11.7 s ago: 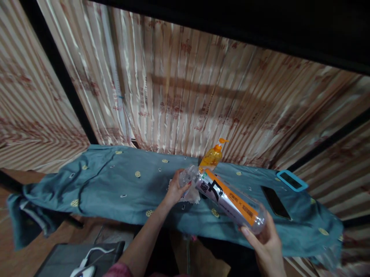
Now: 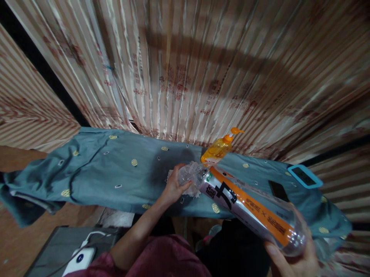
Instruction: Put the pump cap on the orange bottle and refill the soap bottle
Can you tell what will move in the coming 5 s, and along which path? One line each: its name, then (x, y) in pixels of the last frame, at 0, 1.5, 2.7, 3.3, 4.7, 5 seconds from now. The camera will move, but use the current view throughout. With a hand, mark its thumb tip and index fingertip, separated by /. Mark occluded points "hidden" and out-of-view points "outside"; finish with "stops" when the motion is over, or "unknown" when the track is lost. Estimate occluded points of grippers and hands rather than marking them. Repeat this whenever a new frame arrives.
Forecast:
right hand: (257, 234)/(292, 210) (264, 230)/(293, 209) (260, 231)/(292, 210) (257, 235)/(294, 211) (258, 235)/(290, 209) (264, 230)/(291, 209)

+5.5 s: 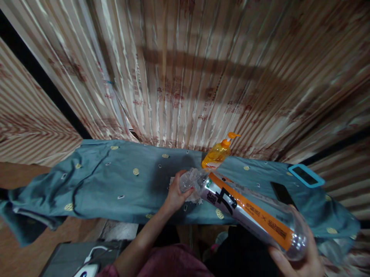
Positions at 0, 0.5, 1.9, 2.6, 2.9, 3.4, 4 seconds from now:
right hand: (263, 234)/(292, 209) (265, 233)/(296, 210) (261, 239)/(293, 210) (260, 241)/(290, 211) (264, 236)/(293, 209) (265, 240)/(293, 211) (269, 235)/(297, 209)

